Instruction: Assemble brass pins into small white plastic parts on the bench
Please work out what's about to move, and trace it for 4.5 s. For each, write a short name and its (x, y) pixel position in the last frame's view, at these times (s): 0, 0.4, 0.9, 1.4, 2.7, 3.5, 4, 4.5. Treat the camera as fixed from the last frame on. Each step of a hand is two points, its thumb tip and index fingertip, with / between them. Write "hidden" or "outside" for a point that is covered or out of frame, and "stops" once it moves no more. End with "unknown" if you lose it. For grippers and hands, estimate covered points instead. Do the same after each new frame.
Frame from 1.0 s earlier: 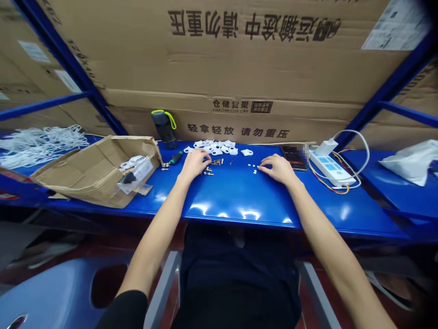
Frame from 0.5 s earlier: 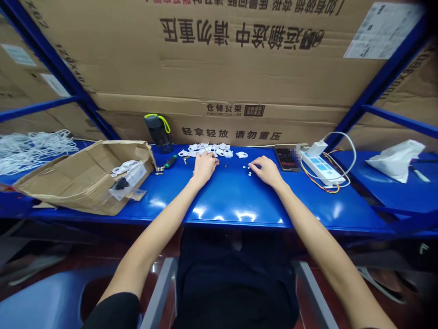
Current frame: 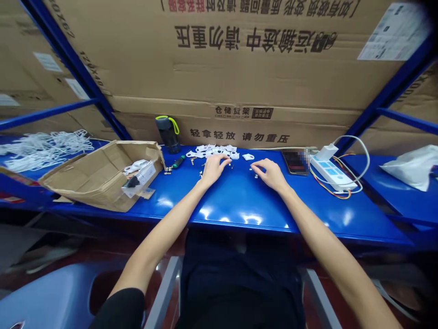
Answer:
left hand: (231, 161)/(231, 162) (244, 168)/(242, 167) (243, 170)/(244, 171) (241, 171)/(242, 174) (225, 176)/(224, 178) (231, 171)/(230, 172) (212, 167)/(211, 168) (215, 175)/(214, 174)
right hand: (252, 168)/(249, 168) (243, 172)/(239, 168) (245, 169)/(242, 170) (246, 173)/(244, 174) (248, 173)/(246, 172) (249, 174)/(248, 174) (257, 170)/(257, 171) (257, 168)/(255, 170)

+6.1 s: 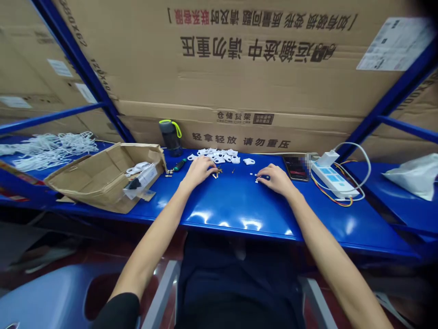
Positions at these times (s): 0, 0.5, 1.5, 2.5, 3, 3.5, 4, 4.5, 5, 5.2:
left hand: (220, 170)/(218, 171) (215, 176)/(215, 176) (238, 182)/(238, 184) (207, 176)/(206, 176) (210, 176)/(208, 177) (219, 167)/(218, 170) (250, 168)/(250, 170) (248, 172)/(248, 176) (232, 167)/(232, 170) (221, 168)/(221, 168)
right hand: (257, 178)/(256, 178) (258, 172)/(256, 175) (242, 184)/(243, 186) (258, 172)/(255, 173) (256, 172)/(253, 173) (254, 171)/(250, 171) (250, 170)/(245, 166) (247, 175)/(243, 173) (254, 174)/(252, 174) (258, 177)/(258, 177)

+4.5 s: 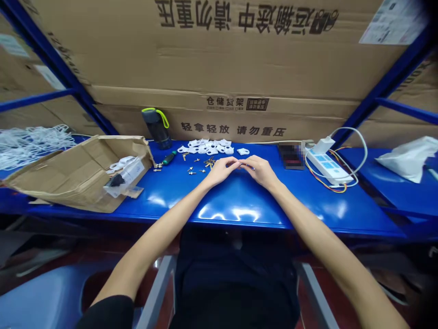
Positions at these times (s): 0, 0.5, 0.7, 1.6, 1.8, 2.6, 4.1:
left hand: (242, 163)/(242, 166) (225, 157)/(225, 161) (214, 159)/(214, 160) (220, 165)/(220, 166) (239, 155)/(239, 157) (241, 163)/(240, 166) (224, 174)/(223, 175)
right hand: (241, 166)/(237, 164) (248, 165)/(246, 164) (253, 167)/(252, 168) (243, 167)/(239, 164) (239, 165)/(237, 159) (241, 166)/(238, 166) (236, 176)/(232, 169)

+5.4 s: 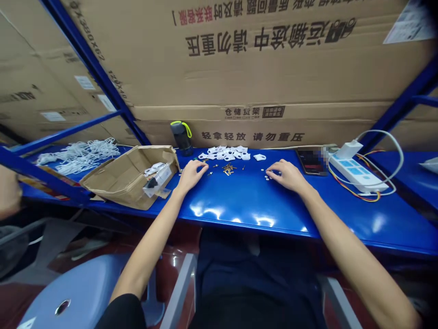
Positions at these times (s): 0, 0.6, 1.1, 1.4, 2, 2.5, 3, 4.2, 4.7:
left hand: (209, 167)/(210, 168) (246, 173)/(246, 175) (255, 175)/(255, 177) (261, 177)/(261, 176) (218, 164)/(217, 165) (248, 162)/(248, 164) (254, 168)/(254, 171) (242, 174)/(242, 163) (239, 169)/(238, 171)
right hand: (267, 172)/(266, 174) (256, 176)/(251, 172) (266, 169)/(263, 170) (265, 167)/(265, 168) (233, 171)/(233, 171) (252, 170)/(249, 163) (254, 170)/(250, 170) (261, 168)/(259, 164) (258, 175)/(253, 175)

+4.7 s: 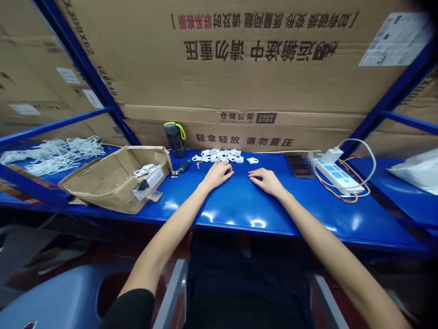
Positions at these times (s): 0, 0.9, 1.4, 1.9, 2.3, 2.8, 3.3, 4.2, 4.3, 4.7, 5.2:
left hand: (234, 172)/(232, 174) (223, 162)/(225, 166) (232, 174)/(233, 170) (231, 173)/(232, 173) (230, 173)/(231, 173) (230, 172)/(231, 172) (229, 171)/(231, 173) (219, 161)/(220, 163) (217, 160)/(219, 163) (214, 161)/(216, 166) (212, 160)/(215, 164)
right hand: (251, 178)/(247, 178) (266, 171)/(258, 170) (256, 173)/(251, 174) (254, 173)/(252, 175) (253, 173)/(251, 176) (254, 173)/(252, 176) (254, 173)/(252, 176) (266, 166)/(261, 166) (269, 166)/(263, 166) (274, 168)/(266, 167) (279, 170)/(269, 168)

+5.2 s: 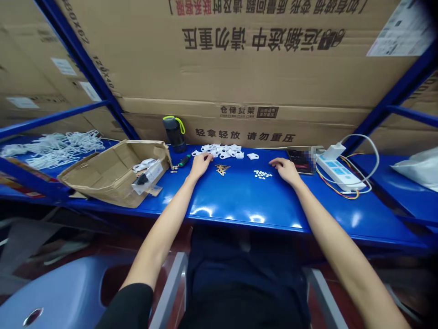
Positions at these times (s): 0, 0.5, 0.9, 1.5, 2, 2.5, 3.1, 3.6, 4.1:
pile of small white plastic parts: (262, 175) (262, 175) (262, 175) (262, 175) (261, 173) (261, 174) (261, 170) (260, 170) (260, 165)
left hand: (212, 155)/(214, 159) (212, 156)/(214, 160) (213, 156)/(215, 160) (224, 163)/(222, 164) (226, 177)/(226, 164) (229, 170)/(229, 166) (229, 166)/(229, 163) stops
right hand: (278, 165)/(268, 164) (277, 165)/(268, 165) (276, 165)/(267, 166) (273, 164)/(268, 165) (259, 176)/(256, 169) (253, 174)/(249, 172) (254, 170)/(253, 169) (252, 172)/(255, 168) (251, 166)/(257, 168)

